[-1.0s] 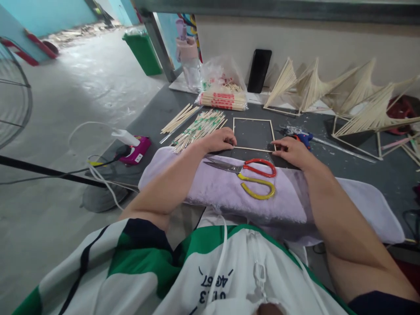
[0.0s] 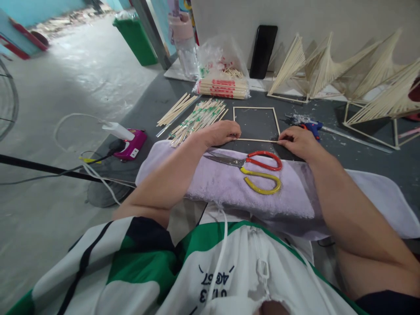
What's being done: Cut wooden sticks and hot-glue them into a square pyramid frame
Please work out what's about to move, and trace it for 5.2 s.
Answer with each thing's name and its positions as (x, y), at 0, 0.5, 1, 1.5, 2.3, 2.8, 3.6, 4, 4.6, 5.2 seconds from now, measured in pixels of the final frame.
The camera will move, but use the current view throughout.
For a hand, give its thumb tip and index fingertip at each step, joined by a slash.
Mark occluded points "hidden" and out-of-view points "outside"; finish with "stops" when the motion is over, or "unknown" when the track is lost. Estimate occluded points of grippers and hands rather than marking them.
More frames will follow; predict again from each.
left hand: (234, 138)/(235, 143) (231, 137)/(232, 139) (227, 124)/(232, 124) (225, 122)/(228, 119) (229, 108)/(230, 107) (231, 110)/(232, 108) (231, 110)/(233, 109) (230, 112)/(233, 109) stops
right hand: (277, 141)/(278, 143) (275, 144)/(273, 146) (283, 137)/(278, 136) (279, 143)/(273, 137) (272, 146)/(269, 133) (272, 145)/(270, 133) (273, 146)/(270, 133) (276, 149)/(271, 136) stops

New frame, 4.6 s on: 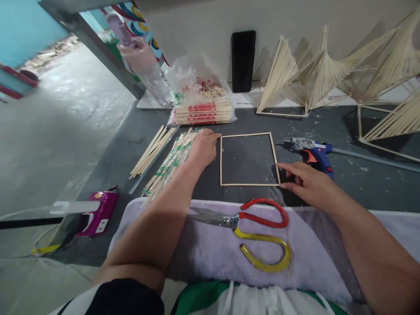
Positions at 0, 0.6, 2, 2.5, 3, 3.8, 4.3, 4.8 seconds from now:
left hand: (213, 140)/(222, 136) (216, 141)/(224, 137) (262, 186)/(264, 189) unknown
right hand: (281, 182)/(273, 166) (281, 181)/(272, 165) (285, 168)/(278, 158) outside outside/(285, 275) (336, 227)/(322, 205) (339, 232)/(323, 211) (331, 169)/(327, 165)

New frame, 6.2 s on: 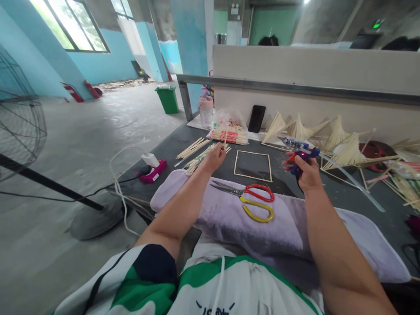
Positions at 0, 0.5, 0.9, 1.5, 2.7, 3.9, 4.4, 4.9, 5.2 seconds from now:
blue hot glue gun: (304, 151) (314, 153) (292, 157) (292, 159) (285, 155) (279, 161) (277, 161) (263, 171) (261, 172)
single wooden stick: (225, 143) (227, 143) (227, 140) (233, 147) (237, 158) (241, 163) (241, 164) (229, 149) (229, 146)
left hand: (224, 152)/(223, 154) (224, 153)/(226, 152) (226, 152)/(226, 152) (232, 156)/(231, 157) (238, 162)/(238, 164) (241, 169)/(243, 168) (242, 168)/(243, 168) (233, 152)/(232, 154) (233, 151)/(233, 152)
right hand: (293, 158)/(294, 156) (295, 156)/(296, 158) (277, 160)/(279, 165) (280, 162)/(282, 165) (271, 159)/(274, 163) (266, 166)/(270, 168) (264, 168)/(269, 169) (256, 179)/(261, 180) (254, 181)/(261, 183)

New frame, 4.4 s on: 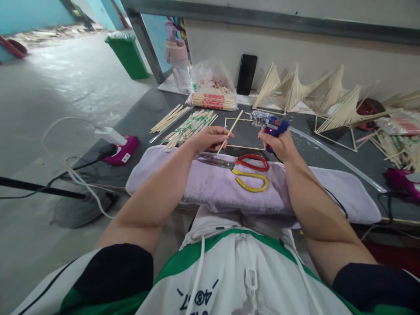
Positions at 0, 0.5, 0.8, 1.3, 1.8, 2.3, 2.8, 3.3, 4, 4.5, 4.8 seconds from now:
blue hot glue gun: (272, 124) (257, 137) (254, 139) (254, 138) (254, 138) (254, 139) (284, 126) (285, 129) (287, 134) (289, 138) (289, 138)
single wooden stick: (230, 132) (214, 114) (214, 110) (215, 112) (214, 112) (215, 112) (219, 117) (220, 117) (222, 119) (226, 122) (230, 125)
left hand: (230, 137)/(232, 137) (219, 118)/(218, 120) (219, 117)/(219, 119) (220, 117)/(219, 119) (220, 118)/(220, 119) (221, 117)/(221, 120) (222, 125)/(223, 125) (221, 126)/(224, 126) (222, 127)/(225, 127) (229, 129)/(228, 130) (228, 133)/(230, 135)
right hand: (257, 134)/(262, 135) (247, 149)/(253, 149) (245, 150)/(253, 152) (245, 150)/(254, 151) (247, 149)/(255, 151) (248, 150)/(255, 151) (272, 132)/(276, 135) (280, 134)/(281, 135) unknown

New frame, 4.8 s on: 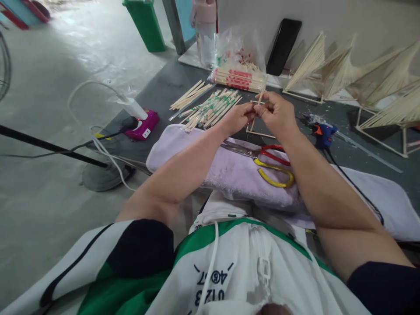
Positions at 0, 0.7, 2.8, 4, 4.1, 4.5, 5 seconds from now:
single wooden stick: (257, 108) (261, 104) (264, 100) (263, 99) (263, 101) stops
left hand: (252, 118)/(254, 120) (242, 131)/(249, 126) (249, 124)/(251, 125) (241, 130)/(245, 128) stops
right hand: (251, 105)/(254, 102) (255, 100)/(255, 108) (256, 103)/(258, 108) (248, 111)/(253, 114) (248, 111)/(253, 115) (248, 111)/(255, 116) (248, 110)/(257, 113)

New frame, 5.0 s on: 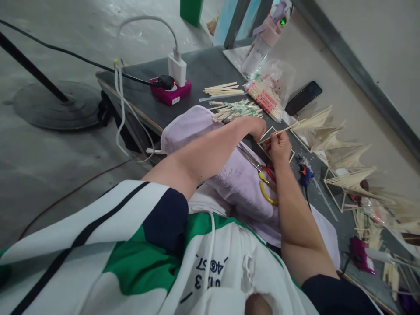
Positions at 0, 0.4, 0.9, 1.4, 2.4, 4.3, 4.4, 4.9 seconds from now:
right hand: (271, 131)/(273, 137) (271, 131)/(273, 136) (270, 133)/(272, 136) (265, 135)/(265, 139) stops

